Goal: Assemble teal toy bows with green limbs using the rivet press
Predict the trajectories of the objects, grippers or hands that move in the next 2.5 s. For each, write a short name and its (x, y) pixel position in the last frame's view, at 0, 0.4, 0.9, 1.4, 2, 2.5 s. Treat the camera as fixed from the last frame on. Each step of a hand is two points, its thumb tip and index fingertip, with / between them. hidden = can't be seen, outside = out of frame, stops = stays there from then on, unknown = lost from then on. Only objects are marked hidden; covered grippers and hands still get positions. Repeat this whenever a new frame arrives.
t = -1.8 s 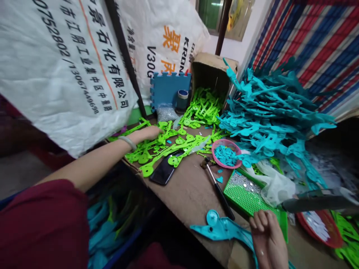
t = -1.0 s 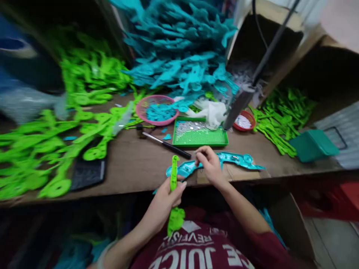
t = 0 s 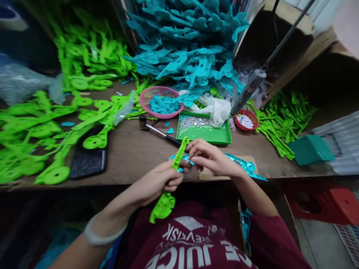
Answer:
lime green plastic limb with round end: (173, 176) (186, 214) (182, 175) (190, 168) (191, 167) (173, 148)
left hand: (182, 175)/(185, 171) (195, 210)/(199, 198) (188, 185)/(190, 175) (190, 179)/(198, 167) (190, 173)/(192, 167) (178, 158)/(178, 158)
right hand: (191, 159)/(192, 162) (195, 175)/(198, 176) (189, 176)/(193, 178) (189, 176)/(194, 178) (190, 176)/(194, 180) (228, 184)/(235, 184)

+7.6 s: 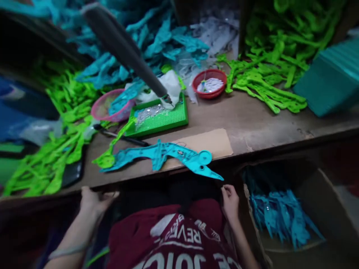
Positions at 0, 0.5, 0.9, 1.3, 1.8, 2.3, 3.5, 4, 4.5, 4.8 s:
teal toy bow body: (159, 152) (173, 153) (183, 154) (184, 154) (182, 156) (179, 159) (183, 156) (184, 156) (179, 151) (179, 151)
right hand: (224, 185)/(223, 187) (176, 150)/(178, 153) (181, 154)/(184, 156) (176, 153)/(180, 154) (209, 122)/(201, 123) (198, 131)/(200, 130) (173, 152)/(176, 153) (172, 152)/(175, 153) (215, 179)/(221, 185) (188, 172)/(193, 174)

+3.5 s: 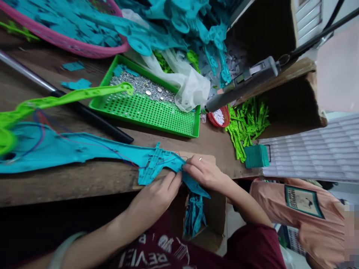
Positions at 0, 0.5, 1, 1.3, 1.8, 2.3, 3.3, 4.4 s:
teal toy bow body: (153, 162) (154, 162) (148, 154) (147, 153) (145, 166) (142, 167) (135, 166) (151, 161)
left hand: (172, 183)/(182, 175) (171, 183)/(181, 175) (158, 179)/(171, 159) (158, 181)/(172, 156) (154, 189)/(173, 165) (161, 186)/(173, 165) (157, 182)/(173, 163) (160, 173)/(165, 155)
right hand: (188, 171)/(183, 171) (181, 169)/(183, 170) (211, 202)/(210, 207) (179, 190)/(178, 191) (218, 190)/(212, 193) (217, 167)/(211, 165) (216, 170)/(207, 172) (215, 161)/(212, 169)

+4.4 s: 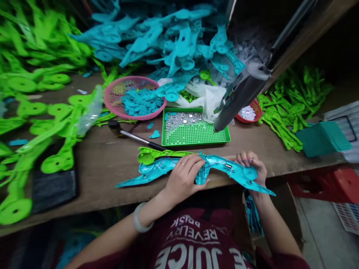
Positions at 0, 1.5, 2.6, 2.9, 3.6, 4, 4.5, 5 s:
lime green plastic limb with round end: (163, 155) (163, 155) (163, 155) (163, 155) (168, 152) (172, 147) (126, 132) (144, 136)
teal toy bow body: (202, 166) (205, 168) (202, 163) (202, 164) (199, 164) (197, 160) (196, 160) (201, 163)
left hand: (208, 175)/(207, 162) (203, 175)/(209, 162) (204, 170)/(205, 156) (206, 169)/(202, 155) (163, 153)/(169, 146) (163, 146)/(165, 151) (119, 137)/(121, 134) (221, 171)/(232, 158)
right hand: (251, 158)/(252, 165) (248, 166)/(238, 165) (258, 166)/(252, 165) (256, 170)/(254, 172) (246, 164)/(247, 167) (243, 164)/(243, 166) (243, 164)/(243, 166) (250, 165)/(247, 162)

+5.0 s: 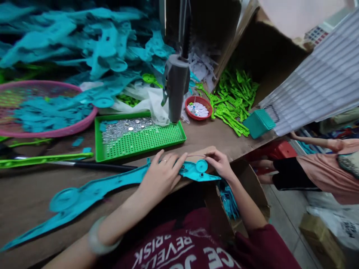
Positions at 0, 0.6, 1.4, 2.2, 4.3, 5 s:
teal toy bow body: (154, 170) (148, 172) (146, 169) (137, 168) (177, 164) (154, 169)
left hand: (180, 172)/(188, 156) (170, 168)/(177, 158) (170, 165)/(175, 154) (164, 160)/(165, 149) unknown
right hand: (206, 157)/(205, 156) (207, 163)/(204, 164) (220, 173)/(210, 167) (214, 161)/(213, 160) (199, 168)/(193, 151) (57, 198)/(48, 160)

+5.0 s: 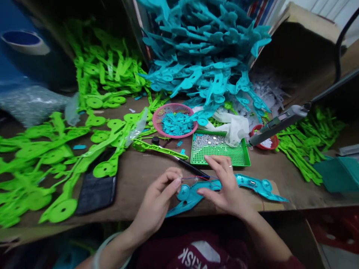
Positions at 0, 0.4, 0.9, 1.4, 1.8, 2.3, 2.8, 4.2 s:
lime green plastic limb with round end: (157, 149) (157, 149) (161, 145) (164, 142) (155, 133) (200, 173) (202, 172) (187, 167)
left hand: (180, 178)/(178, 189) (201, 191)/(203, 181) unknown
right hand: (198, 186)/(200, 160) (206, 183)/(200, 183) (199, 185)/(197, 167) (229, 198)/(225, 199) (232, 197)/(228, 198) (220, 187)/(221, 188) (209, 180)/(209, 185) (217, 186)/(213, 185)

